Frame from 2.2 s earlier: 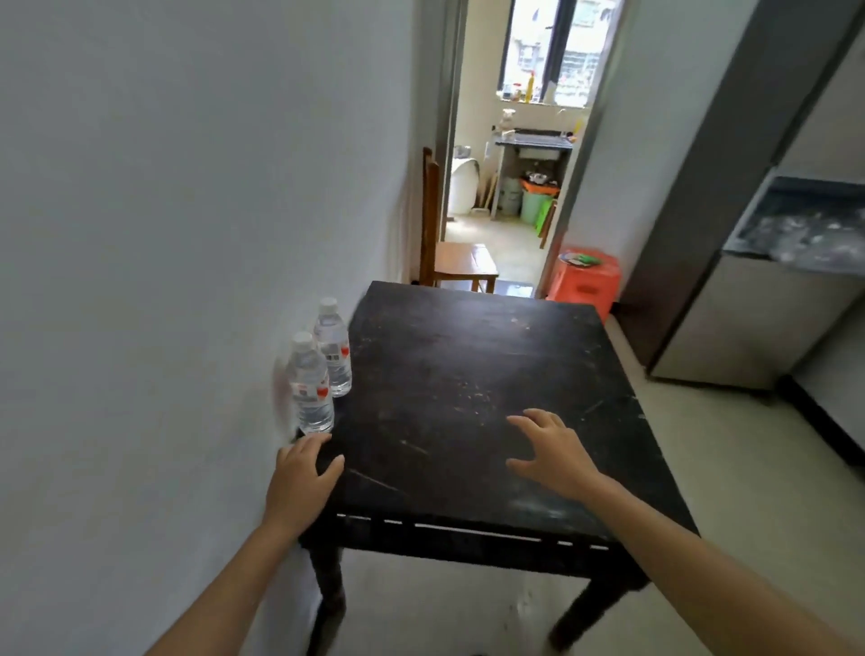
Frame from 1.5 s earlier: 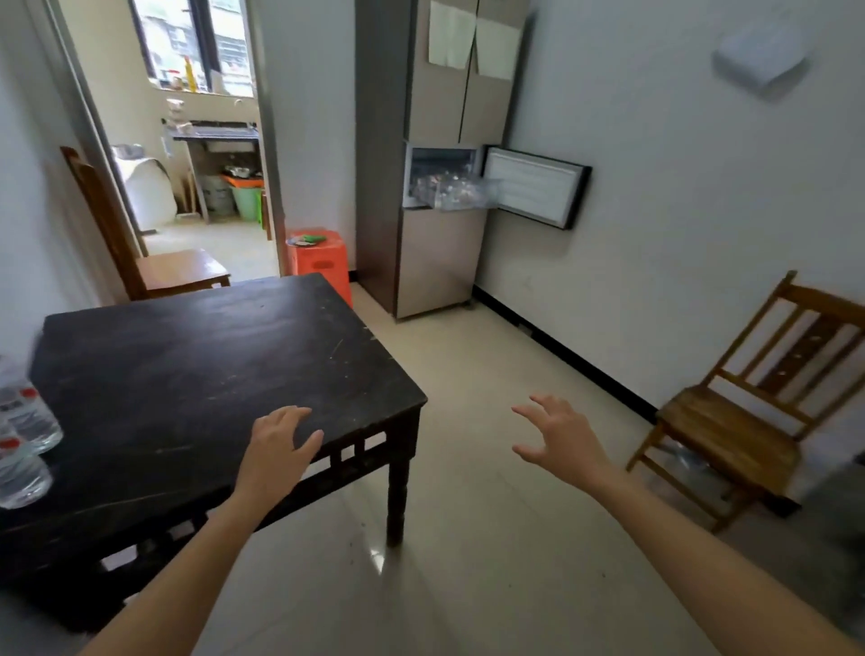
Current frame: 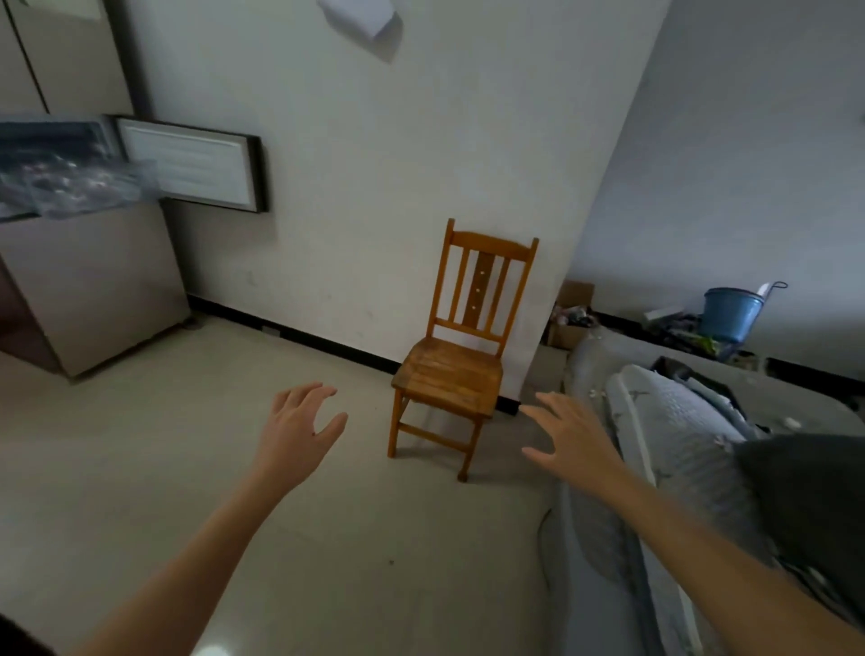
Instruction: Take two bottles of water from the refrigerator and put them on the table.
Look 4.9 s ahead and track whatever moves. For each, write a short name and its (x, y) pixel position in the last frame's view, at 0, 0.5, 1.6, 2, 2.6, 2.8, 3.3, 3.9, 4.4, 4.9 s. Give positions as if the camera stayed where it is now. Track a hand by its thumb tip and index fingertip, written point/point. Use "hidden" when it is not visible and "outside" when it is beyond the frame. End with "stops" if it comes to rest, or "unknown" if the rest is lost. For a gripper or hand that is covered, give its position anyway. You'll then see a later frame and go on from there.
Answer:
left hand: (340, 411)/(329, 384) (431, 336)/(416, 318) (314, 264)/(298, 253) (310, 237)/(298, 226) (257, 220)/(244, 212) (221, 213)/(207, 206) (195, 197)/(182, 195) (196, 170)/(182, 173) (128, 172)/(115, 173) (94, 157)/(80, 167)
right hand: (515, 440)/(516, 395) (550, 345)/(544, 314) (416, 260)/(407, 244) (394, 242)/(386, 226) (336, 226)/(326, 214) (298, 211)/(286, 196) (277, 210)/(265, 197) (238, 174)/(228, 163) (178, 170)/(165, 160) (138, 168)/(128, 160)

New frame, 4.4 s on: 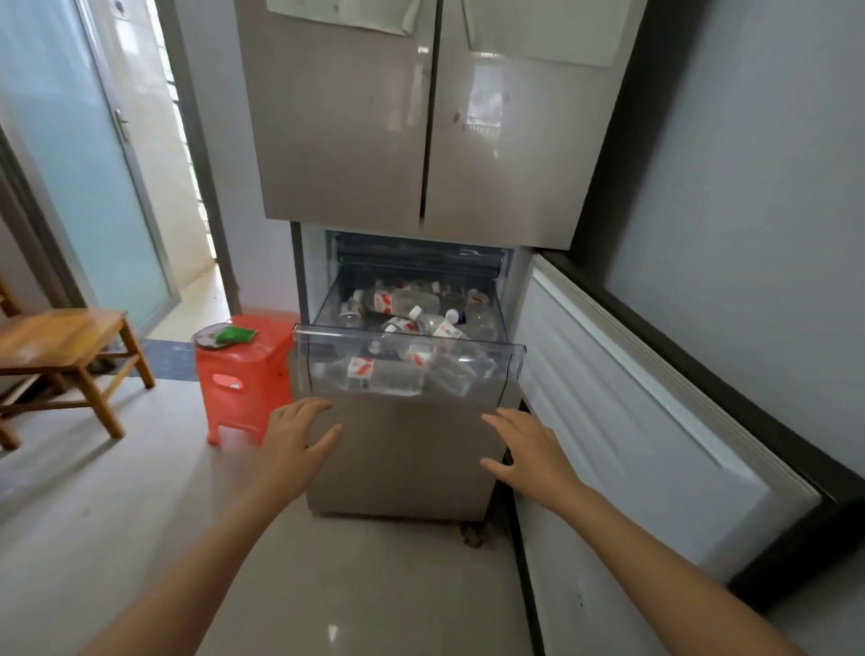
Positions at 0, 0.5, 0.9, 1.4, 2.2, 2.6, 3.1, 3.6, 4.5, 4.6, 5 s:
clear water bottle with red-and-white label: (451, 338) (451, 338) (451, 338) (442, 355) (470, 344) (488, 348) (488, 354) (487, 355) (489, 349) (489, 348) (490, 328)
clear water bottle with red-and-white label: (424, 360) (424, 360) (424, 360) (424, 360) (424, 360) (424, 360) (425, 361) (427, 361) (453, 337) (451, 335) (433, 303)
left hand: (336, 430)/(326, 413) (373, 339)/(364, 339) (386, 309)/(370, 316) (383, 311)/(368, 321) (396, 315)/(385, 320) (417, 314)/(384, 330) (423, 324)/(418, 336) (429, 331)/(416, 338) (469, 331)/(453, 307) (464, 330)/(450, 306) (442, 286)/(422, 261)
right hand: (478, 453)/(480, 404) (458, 369)/(463, 341) (435, 318)/(438, 299) (410, 324)/(407, 305) (460, 315)/(454, 296) (483, 309)/(489, 291) (483, 316)/(498, 308) (482, 314)/(496, 312) (467, 329)/(505, 296) (470, 328)/(502, 300) (476, 303)/(504, 268)

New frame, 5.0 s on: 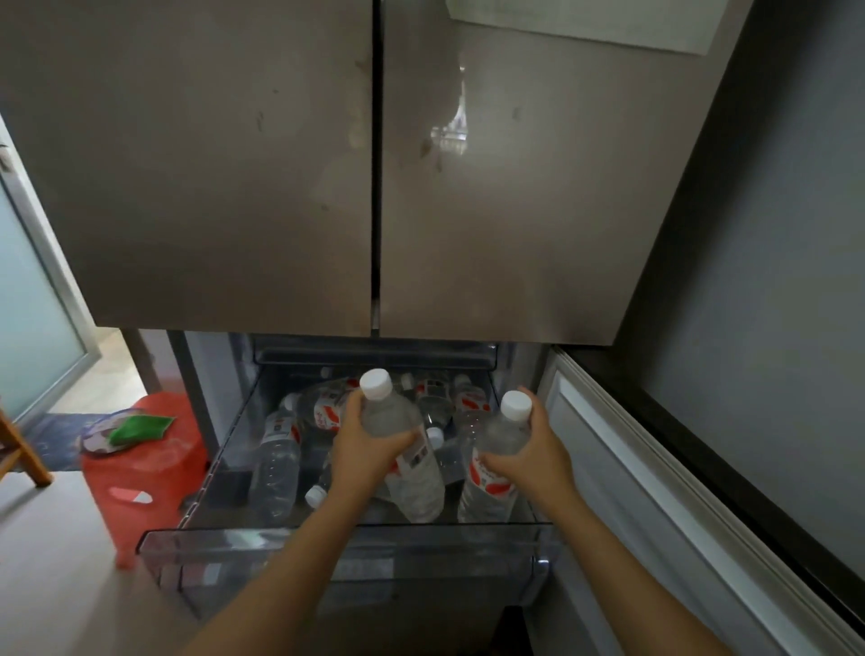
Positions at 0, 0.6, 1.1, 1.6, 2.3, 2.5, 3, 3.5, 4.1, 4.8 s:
clear water bottle with red-and-white label: (495, 464) (301, 421) outside outside hidden hidden hidden hidden hidden hidden
clear water bottle with red-and-white label: (401, 449) (90, 496) outside hidden hidden hidden hidden hidden hidden hidden
left hand: (416, 430)/(380, 385) (104, 435)/outside outside unknown
right hand: (475, 454)/(515, 383) (274, 410)/(276, 284) outside outside unknown

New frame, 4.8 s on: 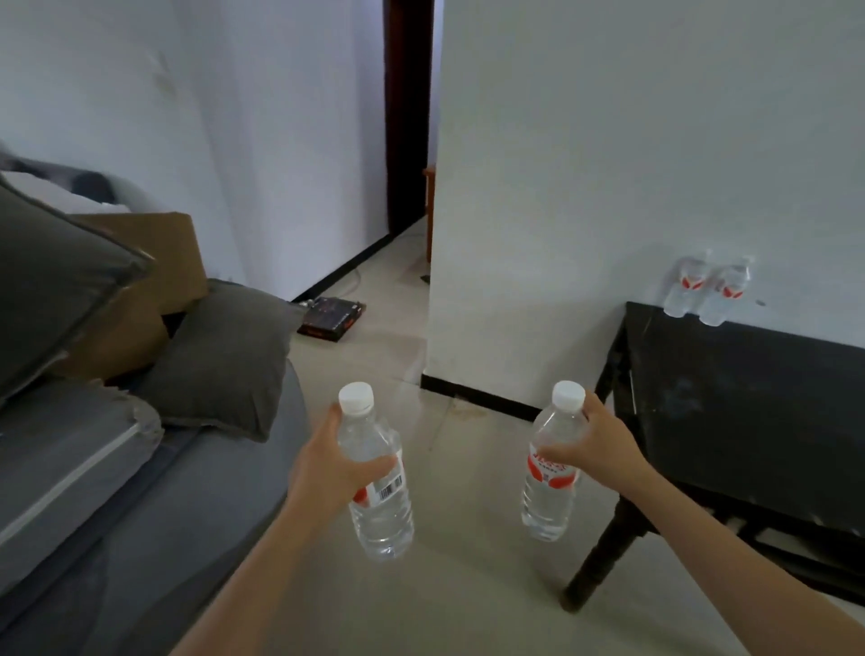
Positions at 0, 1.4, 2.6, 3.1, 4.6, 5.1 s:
clear water bottle with red-and-white label: (554, 464) (548, 305) (710, 316) (720, 316) (810, 325) (818, 296)
clear water bottle with red-and-white label: (374, 476) (465, 285) (653, 277) (700, 290) (772, 297) (769, 290)
left hand: (396, 459)/(363, 412) (478, 278)/(469, 261) (667, 275)/(668, 268) (713, 289)/(722, 281) (790, 296)/(785, 285) (786, 287)/(779, 286)
right hand: (533, 449)/(554, 396) (541, 301)/(570, 282) (707, 308)/(750, 303) (716, 307)/(759, 304) (804, 318)/(850, 314) (809, 292)/(840, 285)

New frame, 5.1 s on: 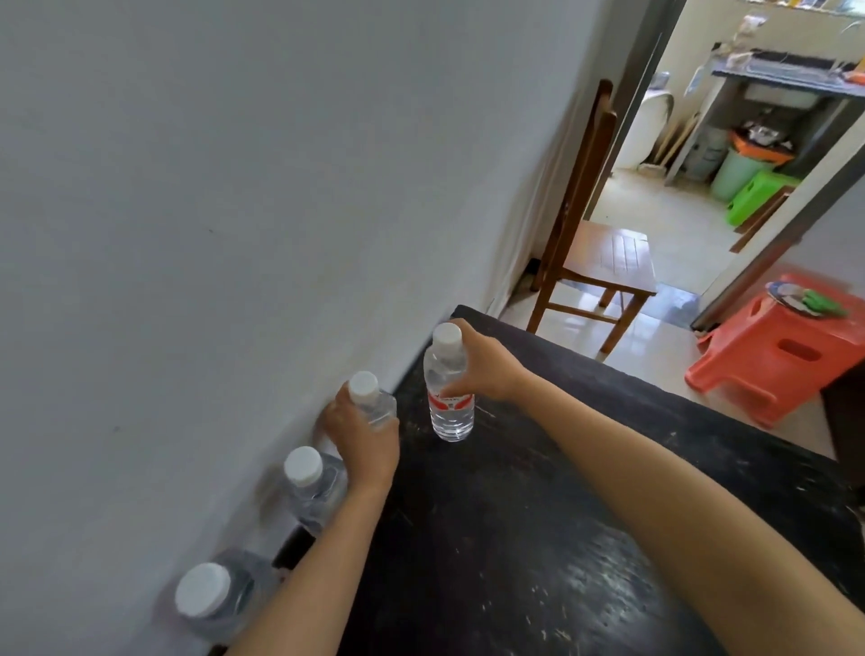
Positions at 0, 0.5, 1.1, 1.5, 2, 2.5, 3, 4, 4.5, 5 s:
clear water bottle with red-and-white label: (450, 387) (407, 369) (409, 377) (409, 378) (409, 378) (409, 378) hidden hidden hidden hidden
left hand: (386, 393)/(376, 403) (390, 398)/(366, 396) (396, 408)/(356, 383) (410, 409)/(332, 384) (458, 463)/(411, 385) (502, 546)/(500, 443) outside unknown
right hand: (432, 389)/(438, 329) (407, 379)/(398, 327) (402, 339)/(399, 326) (430, 360)/(444, 295) (549, 441)/(557, 361) outside/(783, 583) unknown

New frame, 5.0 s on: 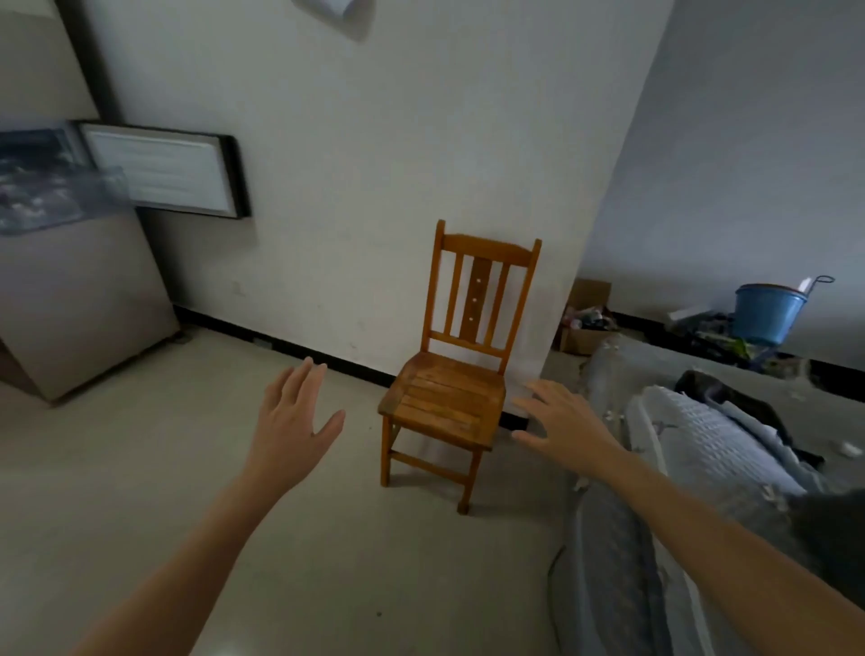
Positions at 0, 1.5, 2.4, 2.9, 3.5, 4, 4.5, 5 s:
left hand: (336, 413)/(314, 367) (203, 264)/(165, 250) (98, 224)/(61, 206) (74, 198)/(45, 193) (49, 173)/(19, 163) (29, 176)/(5, 182) (8, 181)/outside (11, 187)/(3, 197)
right hand: (507, 426)/(504, 388) (318, 257)/(312, 248) (192, 205)/(176, 192) (157, 191)/(146, 182) (116, 165)/(108, 156) (83, 165)/(74, 157) (61, 180)/(56, 177) (54, 187)/(53, 188)

